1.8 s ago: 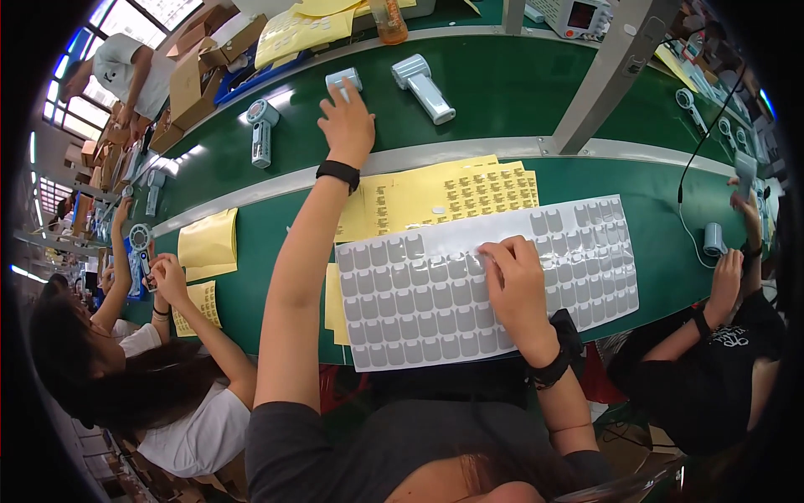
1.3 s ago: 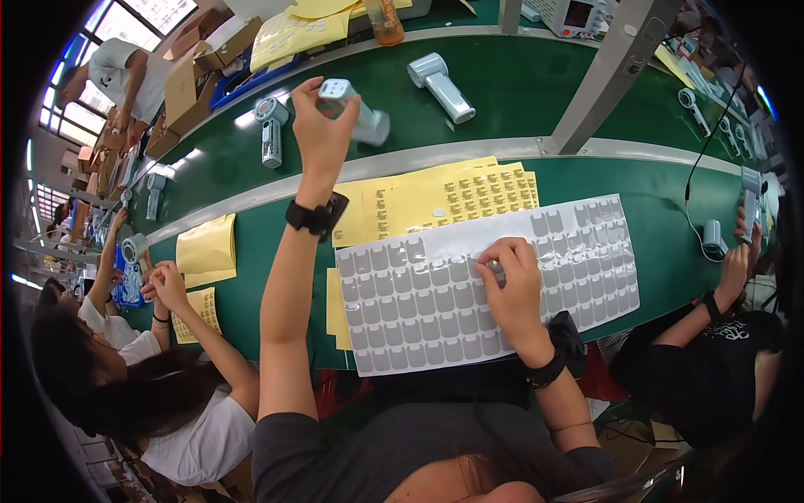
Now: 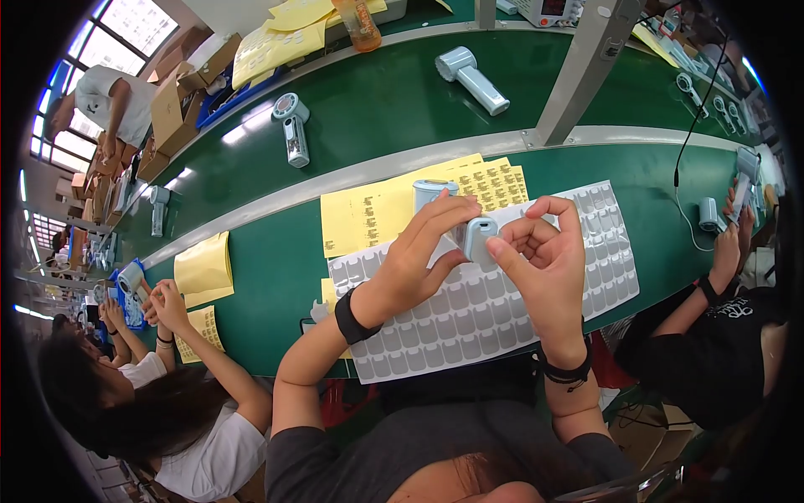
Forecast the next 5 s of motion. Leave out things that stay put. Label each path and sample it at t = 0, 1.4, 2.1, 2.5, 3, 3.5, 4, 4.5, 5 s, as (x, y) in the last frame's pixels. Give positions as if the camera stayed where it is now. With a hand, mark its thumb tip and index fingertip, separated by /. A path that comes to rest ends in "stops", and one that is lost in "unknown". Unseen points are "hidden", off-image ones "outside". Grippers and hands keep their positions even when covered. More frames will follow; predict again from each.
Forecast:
light blue handheld fan: (457, 219) (406, 80) (432, 86) stops
light blue handheld fan: (293, 128) (293, 128) (358, 94) (401, 158) (436, 187) (434, 186) (434, 185) (433, 180) (376, 98)
gray sticker: hidden hidden (492, 261) (495, 263) (470, 231) (458, 207) (456, 206) (455, 212) hidden
left hand: (459, 253)/(477, 211) (426, 116)/(455, 98) (362, 120)/(344, 99) (433, 168)/(404, 131) (458, 216)/(458, 171) (455, 213)/(457, 168) (457, 212)/(455, 169) (452, 215)/(457, 177) (384, 123)/(406, 111)
right hand: (491, 242)/(529, 210) (487, 250)/(488, 237) (507, 254)/(497, 247) (498, 263)/(499, 256) (476, 222)/(492, 203) (463, 198)/(498, 175) (461, 197)/(499, 174) (461, 203)/(491, 170) (537, 242)/(529, 234)

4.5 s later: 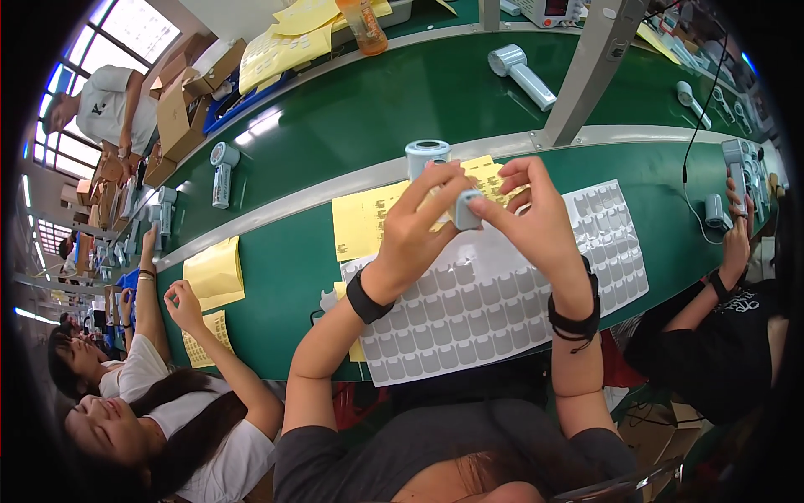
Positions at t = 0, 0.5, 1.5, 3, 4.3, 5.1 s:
light blue handheld fan: (446, 182) (385, 102) (572, 63) stops
left hand: (464, 216)/(469, 179) (394, 127)/(415, 114) unknown
right hand: (473, 205)/(501, 171) (546, 242)/(539, 234) (536, 251)/(541, 243) (526, 258)/(529, 250) (515, 266)/(525, 262) (513, 257)/(521, 255)

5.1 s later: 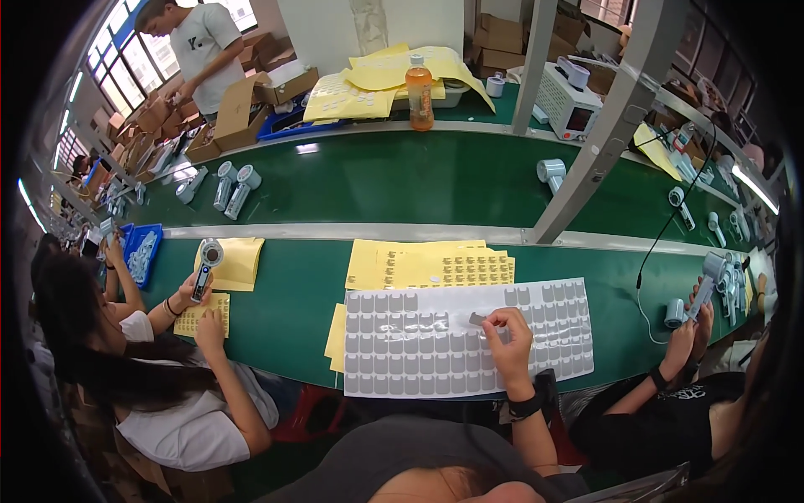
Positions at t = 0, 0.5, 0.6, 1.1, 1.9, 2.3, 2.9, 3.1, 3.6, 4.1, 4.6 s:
gray sticker: (479, 319) (478, 315) (479, 314) (495, 305) (497, 355) (470, 416) (454, 409) hidden hidden hidden hidden
left hand: (206, 317)/(206, 320) (232, 288)/(226, 294) (235, 285)/(229, 290) (224, 274)/(218, 276) (348, 443)/(356, 431) (354, 454)/(365, 437) (364, 445)/(373, 433) (369, 446)/(376, 432) (383, 428)/(380, 415) (385, 415)/(373, 411) (383, 431)/(390, 420)
right hand: (479, 322)/(485, 321) (483, 319)/(490, 320) (484, 319)/(491, 320) (497, 311)/(504, 312) (497, 374)/(503, 363) (461, 455)/(474, 421) (451, 445)/(456, 410) (453, 442)/(451, 407) (449, 419)/(462, 398) (444, 417)/(456, 402) (458, 437)/(482, 414)

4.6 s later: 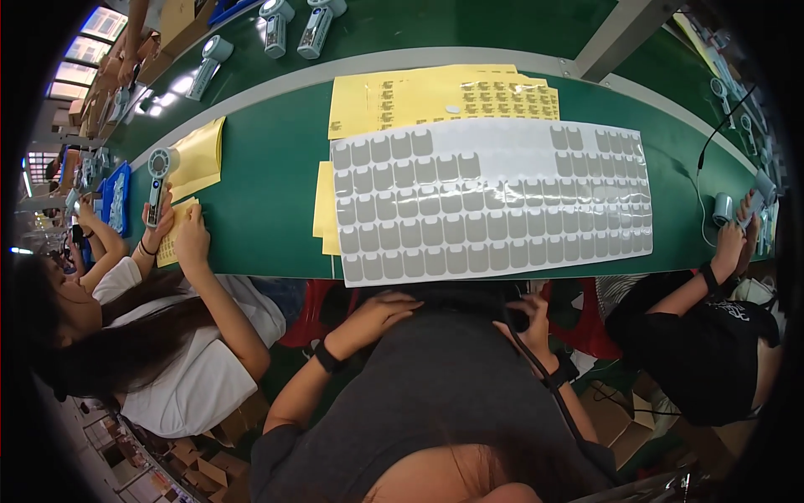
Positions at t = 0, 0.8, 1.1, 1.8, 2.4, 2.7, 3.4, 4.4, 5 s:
light blue handheld fan: (318, 25) (318, 25) outside (484, 69) (481, 76) (477, 74) (476, 83) outside outside
light blue handheld fan: (275, 28) (275, 28) (275, 28) (275, 28) (275, 28) (275, 28) (275, 28) (275, 28) outside
gray sticker: hidden (656, 262) (621, 178) (536, 126) (499, 110) (494, 107) (493, 116) hidden hidden
left hand: (409, 321)/(415, 306) (355, 44)/(327, 41) outside (493, 110)/(486, 52) (493, 124)/(496, 78) (494, 123)/(494, 73) (502, 128)/(495, 78) (423, 11)/outside outside
right hand: (495, 324)/(524, 296) (652, 268)/(659, 266) (621, 195)/(632, 196) (545, 131)/(554, 121) (509, 108)/(547, 88) (501, 112)/(548, 90) (501, 110)/(553, 93) (565, 163)/(559, 150) (557, 202)/(547, 185)

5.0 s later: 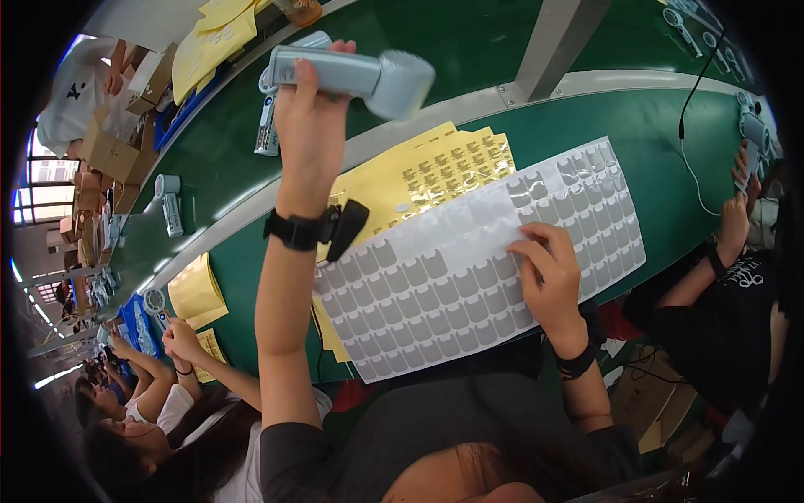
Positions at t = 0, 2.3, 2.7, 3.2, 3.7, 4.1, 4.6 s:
light blue handheld fan: (352, 75) (458, 224) (452, 219) (324, 84) (452, 36) stops
light blue handheld fan: (268, 117) (268, 117) (268, 117) (268, 117) (410, 29) (415, 140) (479, 244)
gray sticker: (516, 253) (488, 256) (473, 249) hidden hidden hidden hidden
gray sticker: hidden hidden hidden hidden (523, 257) (529, 264) (508, 264)
left hand: (305, 55)/(320, 43) (460, 243)/(478, 210) (455, 240)/(470, 207) (361, 108)/(352, 79) (411, 35)/(382, 35) (436, 126)/(384, 98) (483, 234)/(494, 203)
right hand: (531, 255)/(516, 245) (496, 251)/(542, 198) (499, 233)/(540, 199) (532, 246)/(528, 236) (537, 255)/(533, 243) (531, 262)/(535, 256) (520, 263)/(552, 199)

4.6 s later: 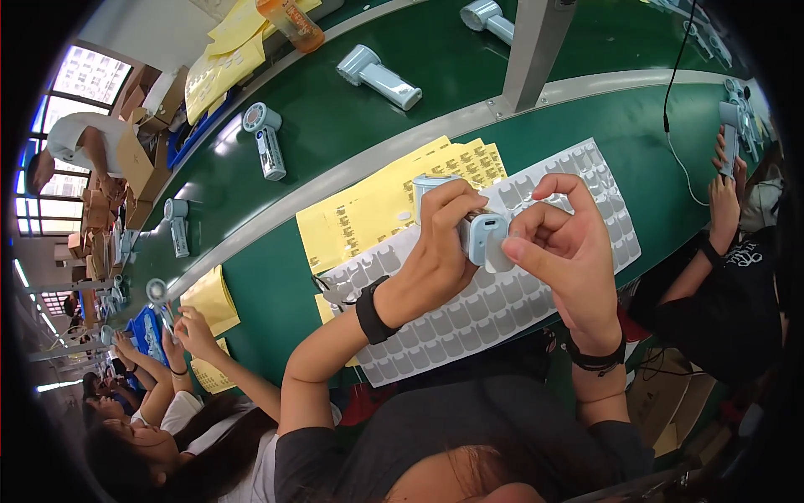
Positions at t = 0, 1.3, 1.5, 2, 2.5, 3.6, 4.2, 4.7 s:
light blue handheld fan: (462, 220) (463, 220) (453, 204) (377, 76) stops
light blue handheld fan: (265, 140) (265, 140) (265, 140) (265, 140) (326, 94) (444, 220) stops
gray sticker: (499, 253) (492, 247) (479, 241) hidden hidden hidden hidden hidden
gray sticker: hidden hidden hidden hidden (501, 278) (483, 260) (479, 253) (477, 252)
left hand: (478, 234)/(482, 198) (483, 239)/(483, 202) (479, 227)/(482, 199) (371, 100)/(390, 74) (335, 103)/(316, 87) (465, 247)/(482, 208) (463, 250)/(491, 214) (467, 248)/(490, 216)
right hand: (508, 248)/(533, 191) (495, 247)/(540, 204) (508, 228)/(542, 194) (512, 268)/(495, 260) (497, 278)/(493, 264) (489, 255)/(508, 220) (485, 254)/(522, 202) (479, 257)/(518, 207)

